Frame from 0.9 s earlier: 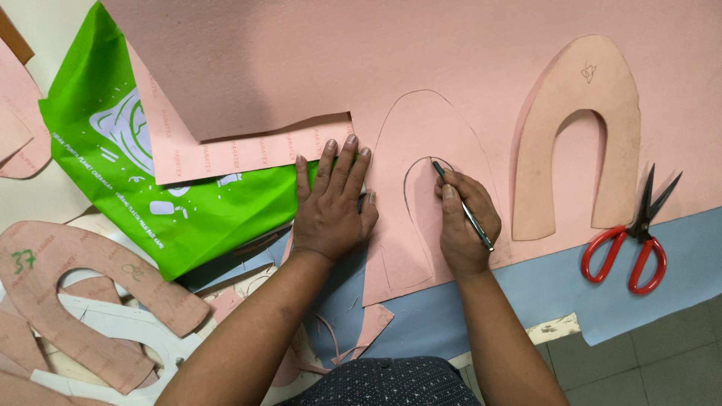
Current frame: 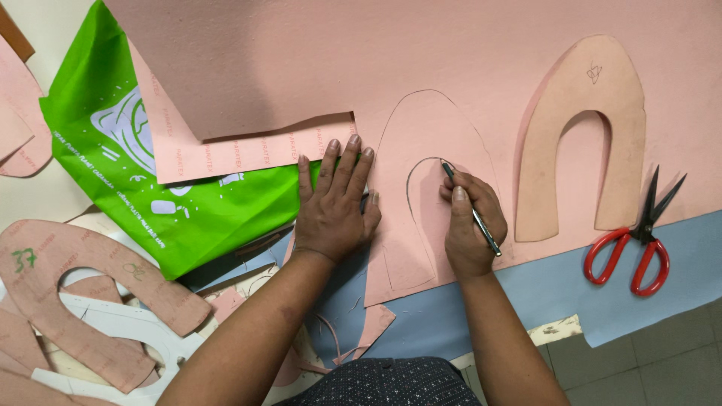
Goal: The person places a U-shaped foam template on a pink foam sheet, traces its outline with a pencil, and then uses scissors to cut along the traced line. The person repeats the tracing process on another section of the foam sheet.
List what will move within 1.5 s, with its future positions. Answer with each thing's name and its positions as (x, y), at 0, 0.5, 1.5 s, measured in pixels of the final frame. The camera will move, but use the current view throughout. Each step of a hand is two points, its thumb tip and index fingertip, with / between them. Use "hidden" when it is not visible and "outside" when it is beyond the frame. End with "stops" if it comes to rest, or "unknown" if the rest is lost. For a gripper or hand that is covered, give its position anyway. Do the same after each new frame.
dark green pencil: (472, 209) (465, 207) (456, 211)
right hand: (460, 191)/(455, 179) (449, 190)/(447, 176) (438, 194)/(435, 183)

